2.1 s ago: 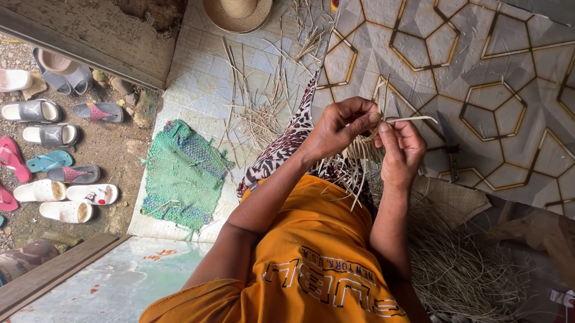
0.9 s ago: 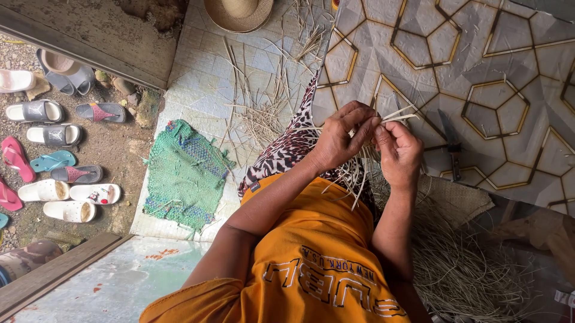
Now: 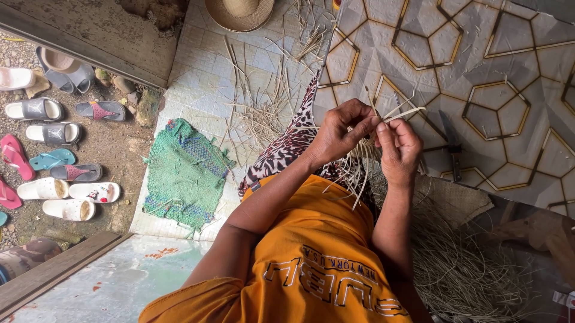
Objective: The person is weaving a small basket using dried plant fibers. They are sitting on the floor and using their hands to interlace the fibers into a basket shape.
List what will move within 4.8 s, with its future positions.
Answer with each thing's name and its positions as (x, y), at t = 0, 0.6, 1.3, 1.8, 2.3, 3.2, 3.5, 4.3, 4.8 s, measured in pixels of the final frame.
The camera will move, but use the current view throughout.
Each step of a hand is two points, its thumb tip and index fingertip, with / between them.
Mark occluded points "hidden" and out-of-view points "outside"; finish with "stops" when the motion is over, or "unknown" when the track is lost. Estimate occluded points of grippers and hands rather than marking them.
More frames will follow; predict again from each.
left hand: (381, 121)/(381, 124) (373, 117)/(375, 117) (380, 134)/(381, 135) (379, 126)/(383, 131) (379, 134)/(379, 117) (379, 129)/(378, 127) (379, 128)/(379, 128) (380, 116)/(385, 117) (387, 123)/(387, 117)
right hand: (382, 124)/(377, 131) (388, 123)/(381, 120) (385, 131)/(387, 128) (387, 126)/(388, 124) (377, 130)/(380, 126) (390, 121)/(389, 121) (392, 120)/(391, 121) (391, 120)/(396, 117) (397, 118)/(394, 117)

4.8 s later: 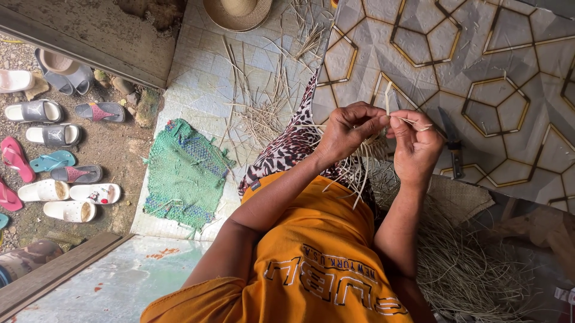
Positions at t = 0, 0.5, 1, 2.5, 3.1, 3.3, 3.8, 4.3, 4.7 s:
left hand: (386, 120)/(387, 115) (379, 114)/(383, 116) (381, 127)/(383, 128) (377, 124)/(381, 114) (375, 121)/(381, 123) (376, 125)/(381, 123) (378, 121)/(381, 124) (373, 111)/(376, 116) (374, 109)/(376, 116)
right hand: (397, 116)/(394, 115) (398, 120)/(398, 119) (400, 114)/(397, 113) (378, 114)/(386, 114) (392, 113)/(398, 111) (396, 115)/(393, 106) (401, 114)/(392, 110) (389, 115)/(388, 106) (387, 105)/(382, 100)

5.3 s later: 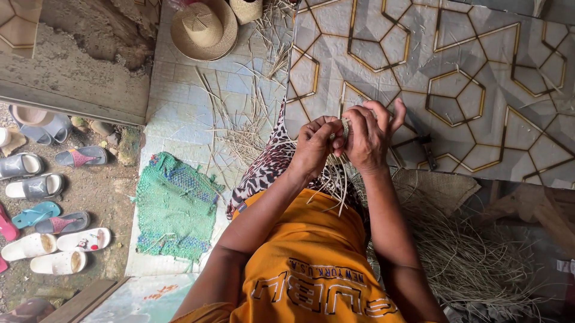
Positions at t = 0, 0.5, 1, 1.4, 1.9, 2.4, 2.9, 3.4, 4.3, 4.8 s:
small woven fiber basket: (340, 153) (344, 151) (343, 154) (340, 156) (341, 152) (341, 150) (337, 150) (341, 151) (342, 126) (326, 136)
left hand: (339, 122)/(341, 126) (345, 126)/(347, 130) (348, 136)/(349, 132) (346, 140)/(348, 138) (343, 136)/(343, 138) (342, 127)/(343, 130) (339, 125)/(342, 127) (346, 126)/(349, 127) (335, 108)/(338, 108) (342, 110)/(344, 113)
right hand: (348, 116)/(344, 113) (400, 116)/(399, 100) (356, 130)/(358, 131) (406, 108)/(398, 98) (353, 125)/(345, 125) (373, 131)/(377, 112) (422, 108)/(418, 104) (356, 118)/(356, 116) (370, 110)/(366, 106) (359, 127)/(356, 123)

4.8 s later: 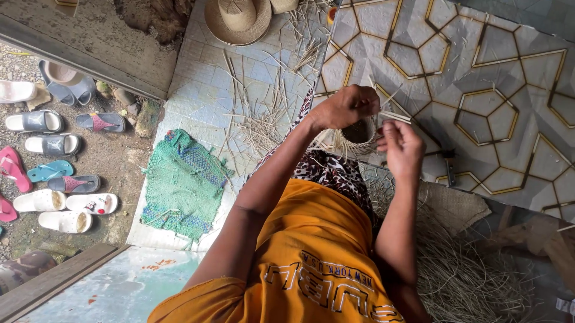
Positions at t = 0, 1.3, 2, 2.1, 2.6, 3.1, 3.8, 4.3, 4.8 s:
small woven fiber basket: (356, 133) (342, 146) (355, 116) (376, 100) (392, 99) (383, 90) (377, 95) (370, 98) (363, 97)
left hand: (377, 109)/(378, 112) (369, 126)/(373, 125) (355, 142)/(361, 141) (368, 130)/(374, 129) (375, 129)/(372, 129) (363, 120)/(381, 114) (374, 121)/(380, 113) (372, 117)/(371, 121) (362, 108)/(361, 114)
right hand: (390, 129)/(387, 125) (365, 129)/(365, 132) (388, 130)/(389, 126) (396, 131)/(399, 127) (378, 133)/(388, 130) (390, 123)/(386, 125) (383, 120)/(385, 121) (375, 122)/(380, 121) (364, 116)/(369, 113)

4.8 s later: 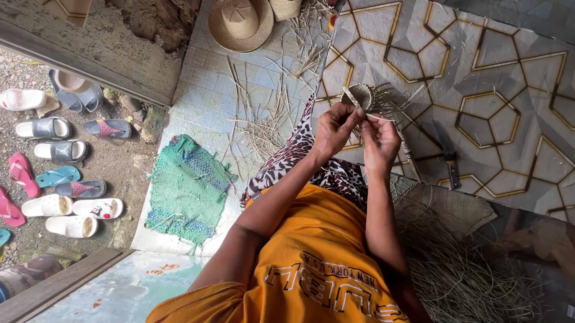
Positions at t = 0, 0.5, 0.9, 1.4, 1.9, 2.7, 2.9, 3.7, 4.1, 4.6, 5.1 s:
small woven fiber basket: (361, 100) (352, 102) (362, 113) (363, 130) (364, 131) (359, 134) stops
left hand: (361, 111)/(360, 117) (352, 109)/(345, 109) (370, 117)/(370, 113) (368, 124)/(370, 125) (371, 125)/(373, 127) (370, 130)/(370, 128) (367, 128)/(369, 123) (368, 126)/(372, 123) (369, 124)/(373, 124) (368, 126)/(369, 128) (370, 127)/(372, 129)
right hand: (363, 119)/(368, 116) (364, 117)/(366, 114) (375, 119)/(375, 116) (386, 119)/(378, 119) (376, 125)/(376, 123) (388, 118)/(387, 116) (421, 110)/(421, 109) (387, 118)/(389, 120) (385, 118)/(387, 121) (382, 121)/(379, 123) (379, 124)/(381, 125)

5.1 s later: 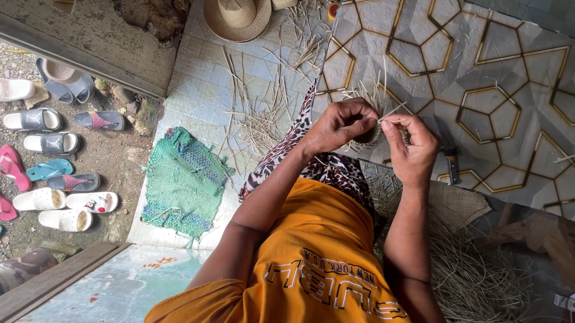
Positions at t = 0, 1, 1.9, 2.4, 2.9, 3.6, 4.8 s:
small woven fiber basket: (364, 128) (365, 127) (367, 131) (367, 129) (364, 130) (364, 132) (385, 94)
left hand: (375, 123)/(377, 124) (377, 124)/(381, 123) (376, 126)/(378, 125) (379, 128)/(382, 124) (382, 119)/(387, 119) (389, 115)/(390, 117) (384, 120)/(388, 113)
right hand: (385, 119)/(386, 120) (387, 120)/(390, 118) (389, 123)/(392, 120) (385, 124)/(389, 119) (380, 124)/(383, 123) (382, 125)/(383, 125) (403, 118)/(405, 117)

